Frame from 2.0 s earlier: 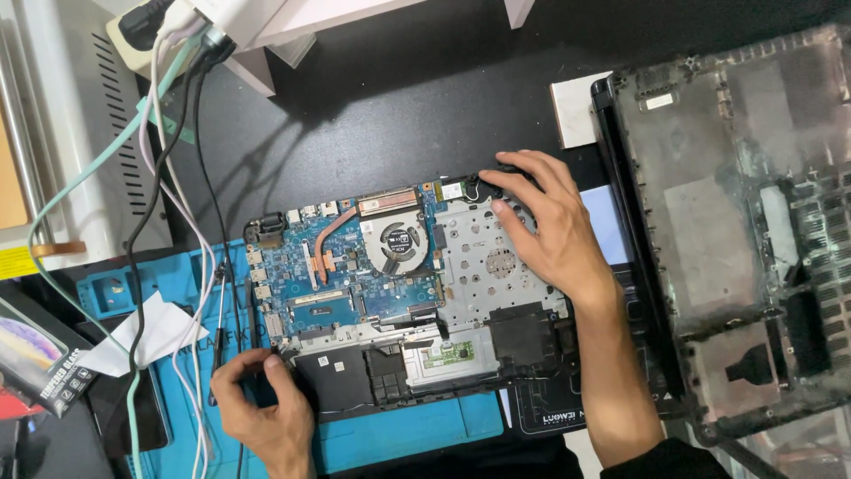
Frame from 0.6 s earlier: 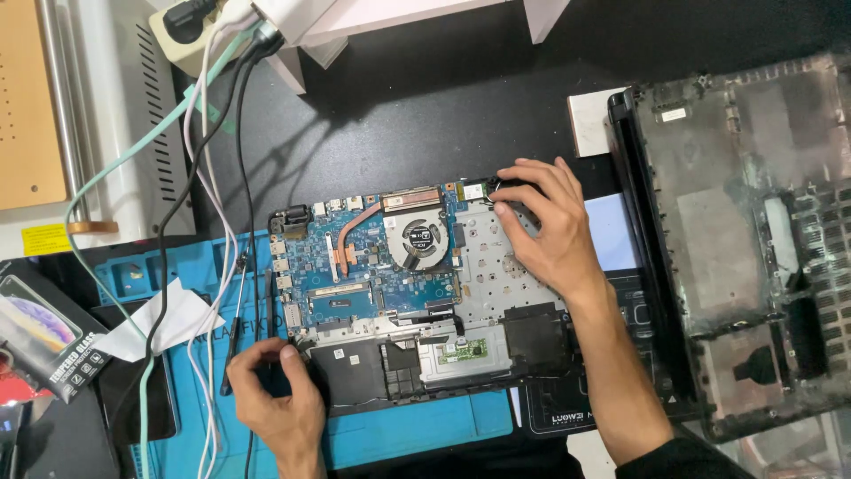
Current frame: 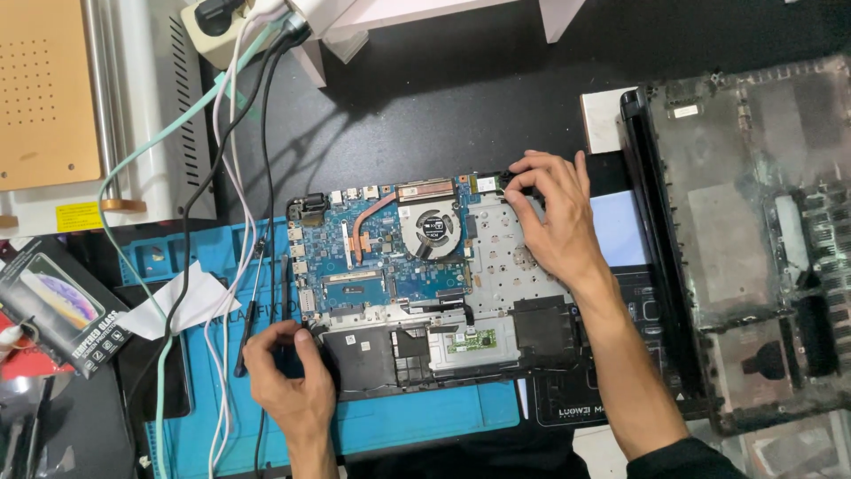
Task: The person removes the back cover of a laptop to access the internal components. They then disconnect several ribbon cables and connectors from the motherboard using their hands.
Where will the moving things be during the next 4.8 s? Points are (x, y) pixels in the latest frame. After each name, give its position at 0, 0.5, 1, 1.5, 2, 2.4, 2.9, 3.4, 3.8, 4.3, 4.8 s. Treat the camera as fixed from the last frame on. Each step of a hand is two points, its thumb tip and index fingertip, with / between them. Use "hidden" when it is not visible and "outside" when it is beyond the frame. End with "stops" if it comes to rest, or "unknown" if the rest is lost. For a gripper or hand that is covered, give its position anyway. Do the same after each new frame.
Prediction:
thin black ribbon cable: (443, 307) (443, 307) (443, 307) (443, 307) (443, 306) (444, 305) (440, 309) (439, 313) (441, 312) (439, 306) (420, 313)
left hand: (300, 333)/(288, 326) (300, 334)/(288, 328) (323, 339)/(309, 333) (426, 321)/(425, 301) (422, 317)/(426, 298) (418, 316)/(428, 295) (422, 318)/(425, 296) (421, 319)/(425, 298) (421, 319)/(426, 299) (404, 318)/(413, 299) (375, 325)/(384, 304)
right hand: (511, 195)/(513, 194) (502, 228)/(509, 203) (462, 314)/(462, 298) (470, 304)/(465, 288) (472, 303)/(465, 295) (476, 303)/(467, 298) (472, 301)/(468, 294) (471, 310)/(466, 291) (473, 310)/(468, 291) (471, 312)/(463, 290) (449, 322)/(434, 297)

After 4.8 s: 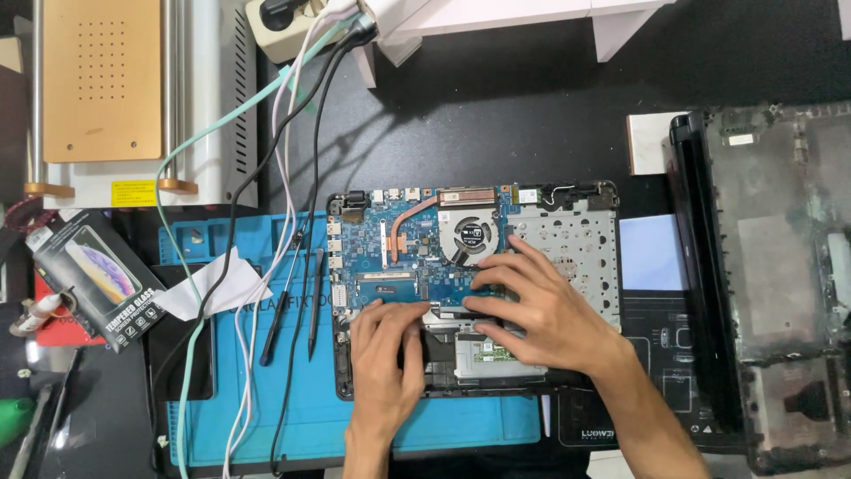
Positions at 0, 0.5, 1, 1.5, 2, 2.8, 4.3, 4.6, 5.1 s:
left hand: (410, 328)/(421, 308) (414, 331)/(426, 315) (419, 335)/(431, 310) (419, 335)/(428, 303) (420, 335)/(431, 308) (425, 334)/(429, 300) (427, 335)/(423, 299) (426, 332)/(418, 292) (423, 324)/(419, 296)
right hand: (482, 332)/(469, 306) (479, 337)/(460, 316) (481, 331)/(463, 313) (480, 332)/(462, 314) (483, 332)/(465, 315) (480, 331)/(466, 315) (513, 300)/(472, 300) (512, 302)/(471, 298) (480, 324)/(472, 300)

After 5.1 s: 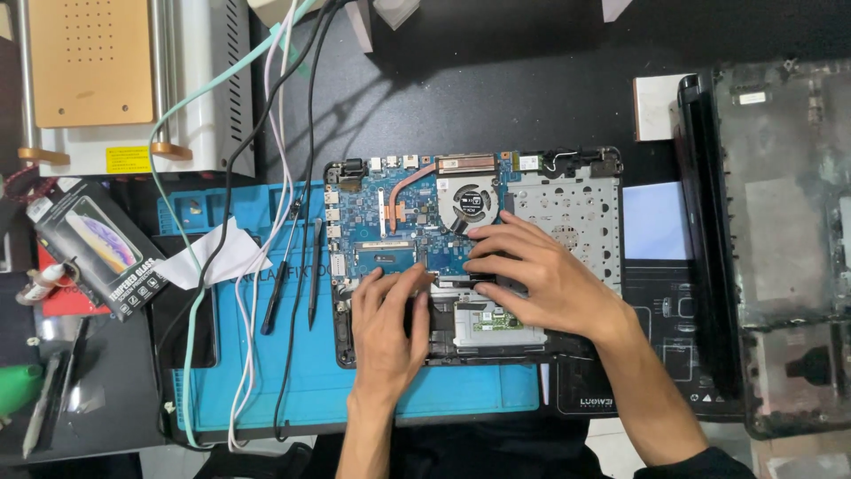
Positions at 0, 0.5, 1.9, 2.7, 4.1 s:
left hand: (422, 293)/(418, 264) (431, 279)/(432, 249) (444, 297)/(461, 275) (444, 298)/(458, 280) (405, 318)/(421, 278)
right hand: (481, 293)/(472, 269) (479, 290)/(469, 266) (510, 268)/(493, 249) (515, 263)/(502, 244) (450, 292)/(446, 277)

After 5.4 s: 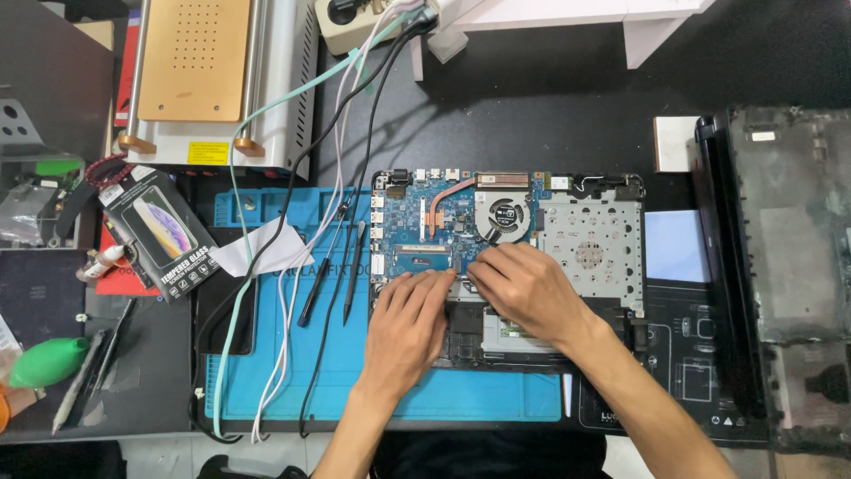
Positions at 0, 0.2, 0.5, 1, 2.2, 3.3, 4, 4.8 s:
white ribbon cable: (461, 283) (465, 284) (478, 285) (407, 290) (403, 290) (411, 288) stops
left hand: (439, 312)/(450, 269) (442, 295)/(451, 267) (447, 295)/(452, 283) (466, 304)/(442, 300) (458, 306)/(438, 300) (470, 293)/(451, 287) (467, 309)/(448, 302) (468, 296)/(447, 287)
right hand: (475, 281)/(477, 268) (479, 283)/(478, 271) (490, 285)/(486, 273) (521, 264)/(518, 252) stops

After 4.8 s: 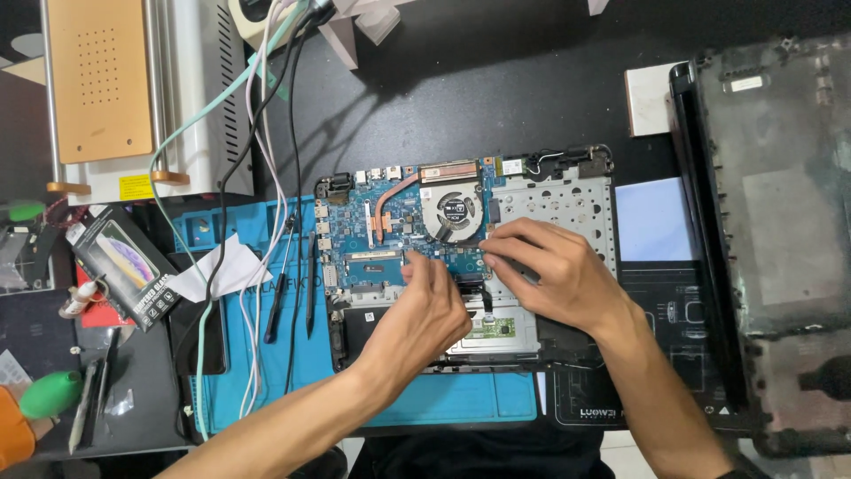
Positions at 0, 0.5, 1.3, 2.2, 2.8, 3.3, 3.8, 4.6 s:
white ribbon cable: (374, 297) (392, 294) (420, 291) (413, 292) (403, 292) (401, 293) (400, 291) (383, 293)
left hand: (434, 298)/(409, 291) (417, 307)/(404, 297) (422, 328)/(424, 295) (414, 331)/(411, 302) (410, 331)/(407, 311) (408, 333)/(405, 315) stops
right hand: (491, 263)/(484, 247) (491, 262)/(483, 246) (443, 290)/(433, 276) (445, 291)/(447, 286) (444, 287)/(449, 288) (445, 286)/(452, 285) (438, 290)/(448, 281) (429, 286)/(437, 279)

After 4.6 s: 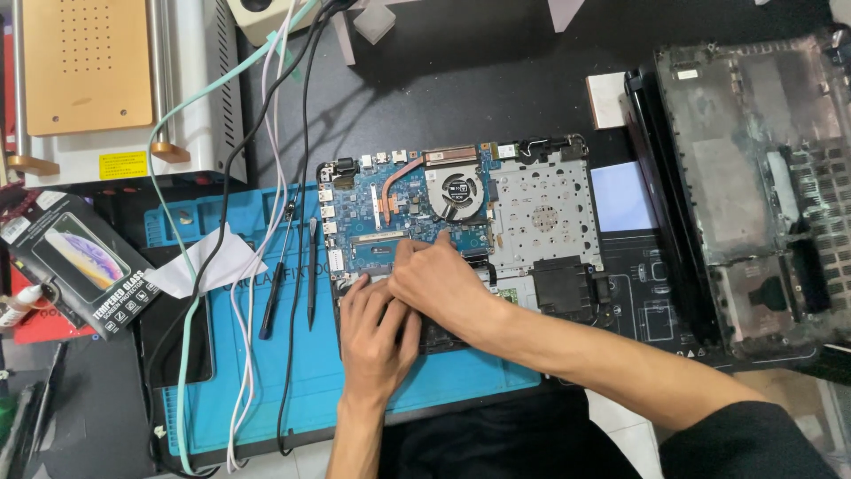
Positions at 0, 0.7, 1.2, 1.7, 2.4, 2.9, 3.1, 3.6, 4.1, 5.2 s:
white ribbon cable: (380, 279) (376, 278) (376, 283) (376, 280) (382, 282) (427, 274) (429, 274) (426, 275) (442, 281) (444, 286)
left hand: (412, 307)/(409, 295) (416, 311)/(408, 296) (414, 311)/(409, 297) (413, 313)/(407, 293) (409, 306)/(407, 290) (412, 302)/(414, 274) (418, 305)/(420, 268) (407, 288)/(407, 262) (414, 283)/(412, 277) (410, 288)/(397, 284)
right hand: (420, 272)/(428, 266) (415, 274)/(422, 268) (416, 278)/(423, 274) (416, 277)/(425, 267) (426, 274)/(433, 275) (449, 280)/(442, 265) (449, 284)/(438, 268) (454, 284)/(440, 269) (456, 288)/(447, 275) (457, 291)/(439, 275)

